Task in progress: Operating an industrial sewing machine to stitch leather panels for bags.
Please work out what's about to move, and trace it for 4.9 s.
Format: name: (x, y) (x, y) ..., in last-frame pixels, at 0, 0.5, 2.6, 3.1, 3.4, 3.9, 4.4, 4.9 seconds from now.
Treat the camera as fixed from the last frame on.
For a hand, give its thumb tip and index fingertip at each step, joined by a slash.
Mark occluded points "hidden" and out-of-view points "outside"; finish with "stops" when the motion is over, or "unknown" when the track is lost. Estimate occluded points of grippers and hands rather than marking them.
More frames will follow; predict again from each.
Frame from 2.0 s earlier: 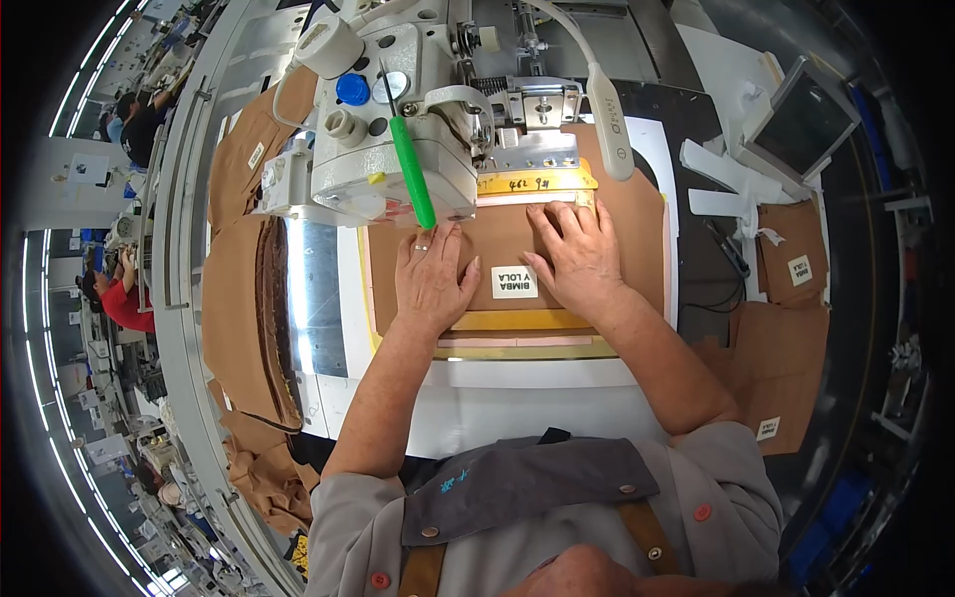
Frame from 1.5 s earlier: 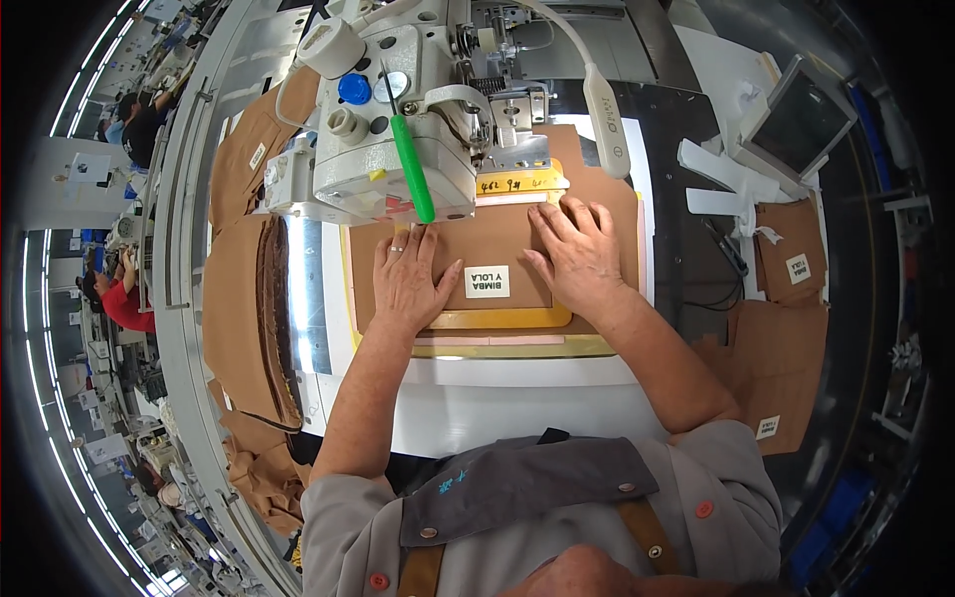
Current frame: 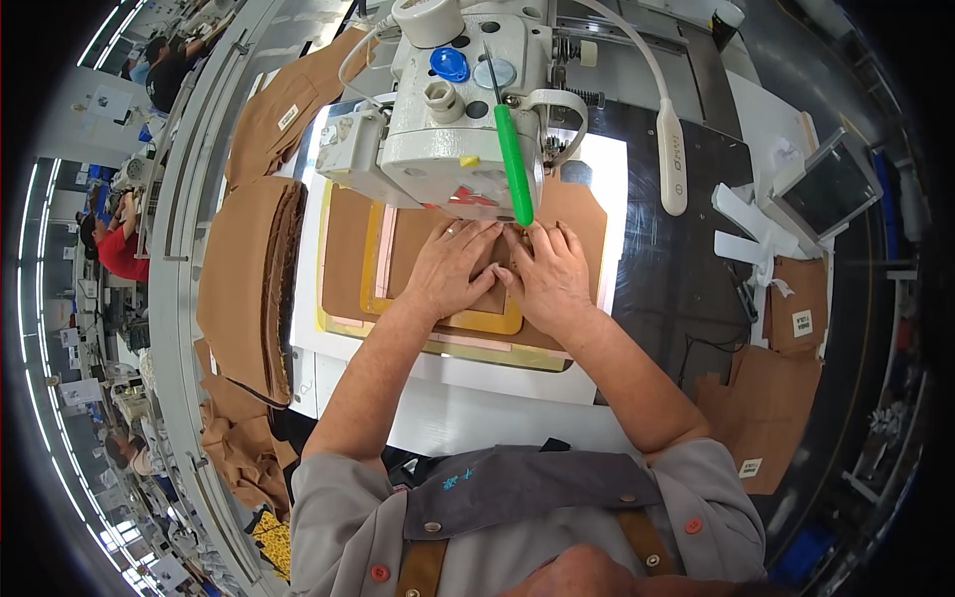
brown panel with sewn labelled pocket: (460, 254) (457, 256) (437, 249) (439, 227) (439, 220) (462, 212) (547, 169) (541, 171)
left hand: (493, 269)/(498, 225) (492, 268)/(503, 229) (496, 257)/(507, 226) (496, 259)/(509, 230) (498, 265)/(507, 231) (494, 263)/(493, 225) (476, 262)/(473, 221) (472, 283)/(464, 232)
right hand: (500, 270)/(513, 230) (508, 283)/(515, 240) (511, 310)/(508, 298) (515, 289)/(511, 270) (519, 278)/(522, 250) (527, 250)/(533, 225) (522, 239)/(526, 210) (520, 242)/(523, 212)

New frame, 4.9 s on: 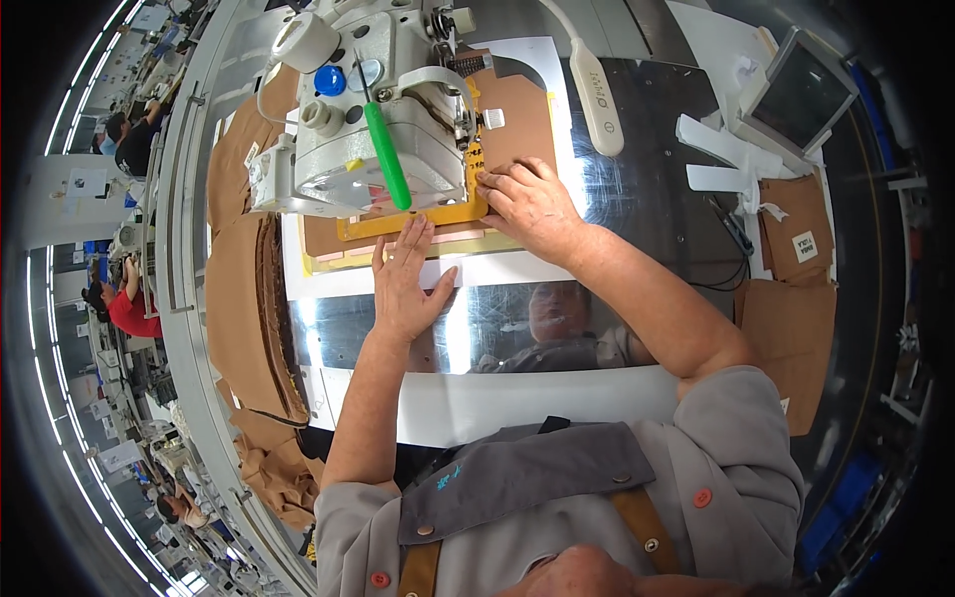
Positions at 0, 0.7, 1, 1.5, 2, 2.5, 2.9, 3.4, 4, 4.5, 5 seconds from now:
brown panel with sewn labelled pocket: (492, 146) (488, 153) (516, 150) (514, 144) (525, 207) (662, 314) (773, 379) (774, 363) stops
left hand: (449, 271)/(430, 224) (506, 304)/(505, 263) (442, 288)/(431, 257) (428, 232)/(400, 208) (438, 310)/(432, 307) (563, 420)/(557, 417) (650, 459)/(671, 455) (551, 356)/(562, 338) (511, 341)/(516, 327) (516, 339)/(522, 325) (542, 293)/(540, 280)
right hand: (487, 220)/(483, 191) (552, 215)/(552, 185) (599, 217)/(600, 183) (619, 199)/(640, 160) (647, 251)/(646, 237) (813, 330)/(802, 290) (845, 436)/(848, 419) (725, 225)/(735, 217) (693, 174)/(704, 176) (711, 171)/(711, 171) (563, 308)/(566, 299)

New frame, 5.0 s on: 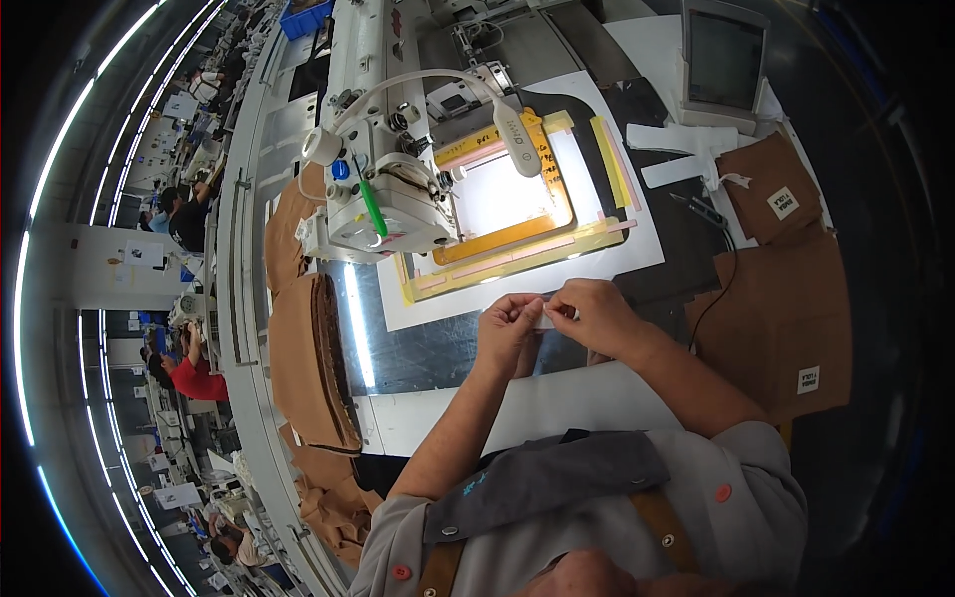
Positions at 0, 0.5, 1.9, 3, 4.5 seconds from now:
left hand: (538, 305)/(538, 296) (475, 285)/(469, 280) (520, 286)/(479, 247) (509, 282)/(466, 247) (428, 331)/(406, 316)
right hand: (553, 313)/(555, 305) (550, 271)/(559, 267) (542, 280)/(554, 234) (537, 266)/(565, 220) (712, 238)/(713, 229)

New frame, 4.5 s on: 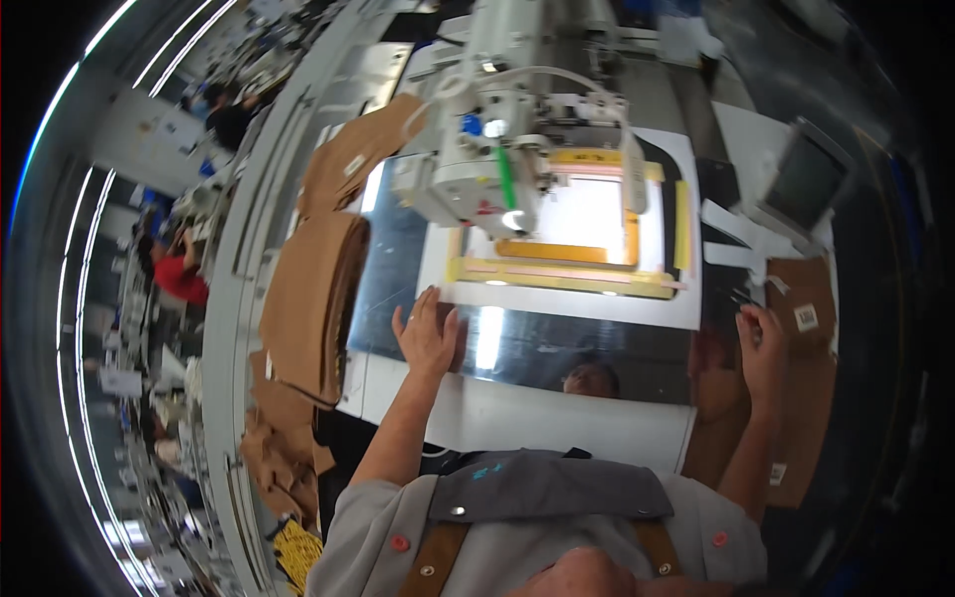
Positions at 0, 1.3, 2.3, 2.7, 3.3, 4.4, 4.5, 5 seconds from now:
large plain brown panel: (309, 306) (467, 334) (551, 370) (551, 363) (558, 346) (581, 228) (579, 222) (578, 211)
left hand: (447, 314)/(430, 292) (506, 408)/(508, 406) (498, 314)/(482, 301) (493, 303)/(480, 283) (479, 275)/(470, 280) (430, 231)/(429, 224) (430, 240)/(427, 231) (482, 280)/(461, 254)
right hand: (740, 320)/(743, 313) (598, 314)/(575, 308) (650, 306)/(660, 290) (618, 315)/(637, 289) (635, 281)/(643, 280) (635, 125)/(639, 119) (640, 134)/(645, 124) (644, 299)/(661, 259)

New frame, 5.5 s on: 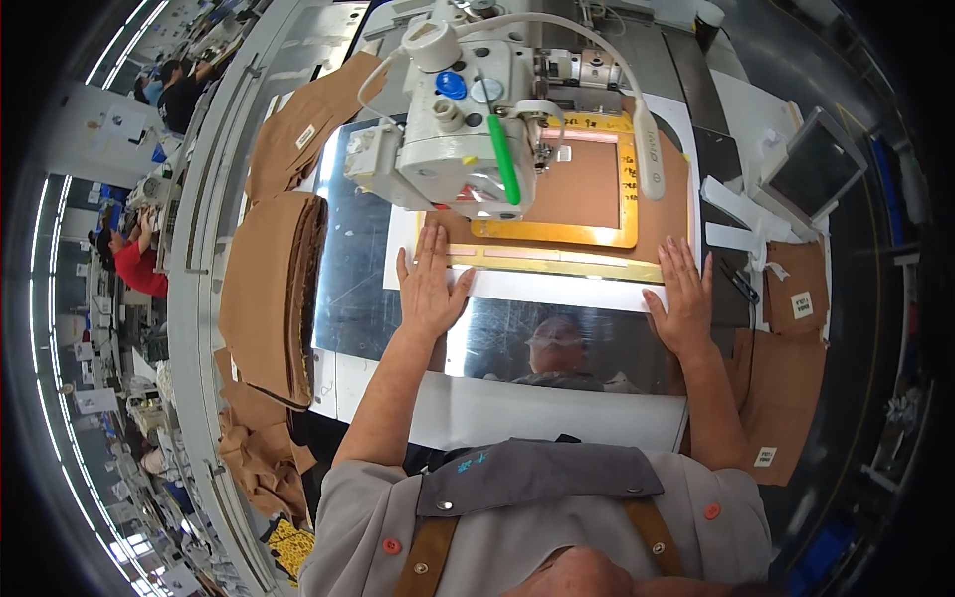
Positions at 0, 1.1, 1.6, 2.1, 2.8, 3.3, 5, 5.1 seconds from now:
left hand: (468, 271)/(435, 227) (459, 276)/(441, 240) (449, 271)/(435, 238) (452, 270)/(438, 238) (452, 266)/(440, 237) (438, 265)/(421, 232) stops
right hand: (647, 290)/(662, 247) (644, 298)/(662, 259) (643, 292)/(661, 258) (648, 292)/(663, 260) (652, 291)/(665, 260) (644, 290)/(661, 261) (767, 296)/(771, 297) (768, 293)/(771, 297)

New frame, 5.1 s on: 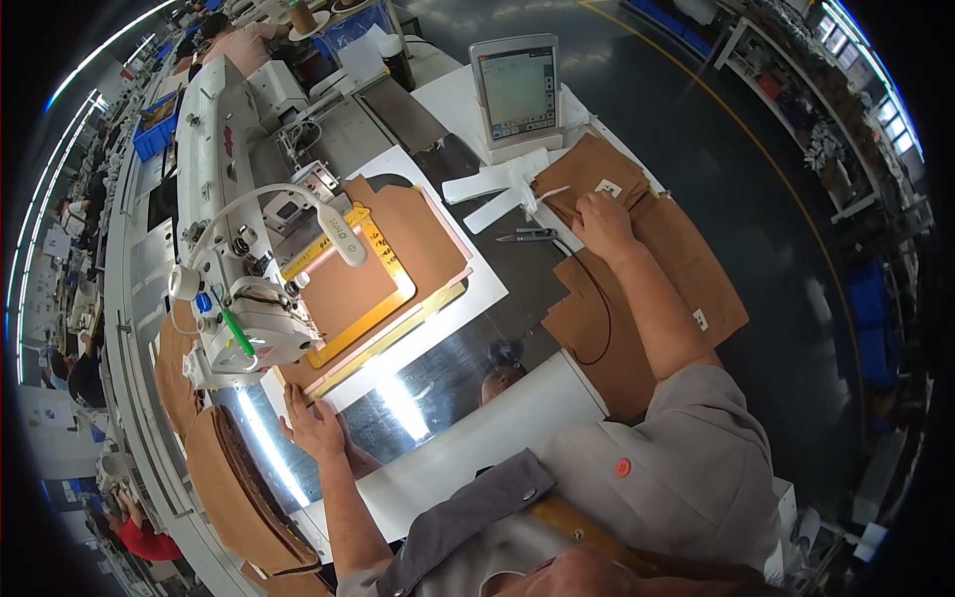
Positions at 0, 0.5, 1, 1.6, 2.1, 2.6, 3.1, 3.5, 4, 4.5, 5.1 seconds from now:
small brown pocket piece with label: (594, 179) (593, 178) (594, 177) (439, 349) (429, 372) (415, 328) (363, 291) stops
left hand: (317, 404)/(293, 386) (315, 404)/(293, 386) (316, 403)/(294, 386) (414, 372)/(392, 353) (396, 375)/(379, 362) (400, 383)/(384, 376) (353, 350)/(347, 345) (351, 355)/(336, 340) (360, 362)/(333, 343) (361, 363)/(335, 346) (363, 358)/(335, 338)
right hand: (576, 212)/(582, 212) (573, 215)/(585, 218) (576, 215)/(583, 210) (434, 368)/(430, 354) (397, 355)/(399, 346) (374, 309)/(379, 296) (320, 273)/(321, 265) (313, 274)/(312, 266) (318, 278)/(313, 271) (326, 318)/(311, 296) (332, 330)/(312, 292)

